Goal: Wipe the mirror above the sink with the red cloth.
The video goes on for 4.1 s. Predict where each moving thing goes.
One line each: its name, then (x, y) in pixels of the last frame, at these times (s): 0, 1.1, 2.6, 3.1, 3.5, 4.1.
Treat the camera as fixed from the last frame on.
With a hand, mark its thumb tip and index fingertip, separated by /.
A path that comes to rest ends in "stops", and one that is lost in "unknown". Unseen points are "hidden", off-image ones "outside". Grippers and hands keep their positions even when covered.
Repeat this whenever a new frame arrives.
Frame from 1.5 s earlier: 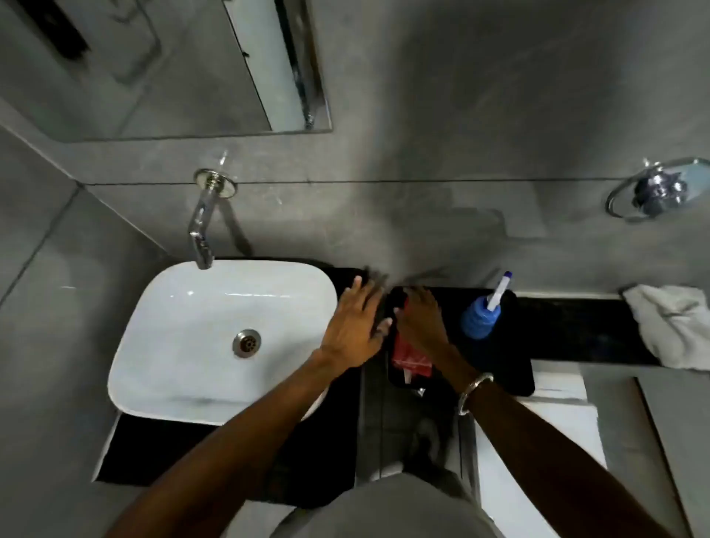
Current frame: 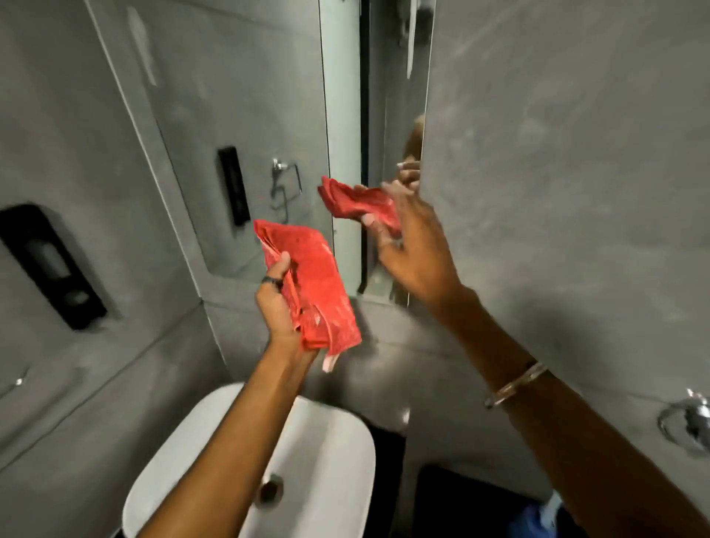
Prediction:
red cloth: (311, 286) outside (401, 116) outside outside (147, 30)
left hand: (293, 257)/(317, 248) outside (445, 104)/(416, 40) outside outside (164, 2)/outside
right hand: (368, 218)/(383, 187) outside (477, 89)/(500, 15) outside outside (191, 13)/outside

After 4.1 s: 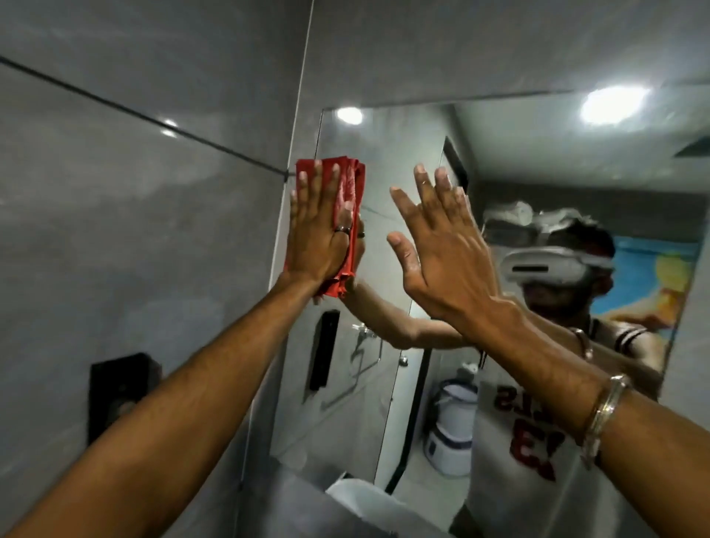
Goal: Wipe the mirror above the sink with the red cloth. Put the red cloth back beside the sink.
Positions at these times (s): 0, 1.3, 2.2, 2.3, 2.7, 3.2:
red cloth: (327, 225) outside (660, 281) (649, 359) outside outside
left hand: (354, 210)/(329, 170) outside outside/(700, 204) outside/(678, 290) outside outside
right hand: (394, 233)/(402, 184) outside outside outside outside unknown

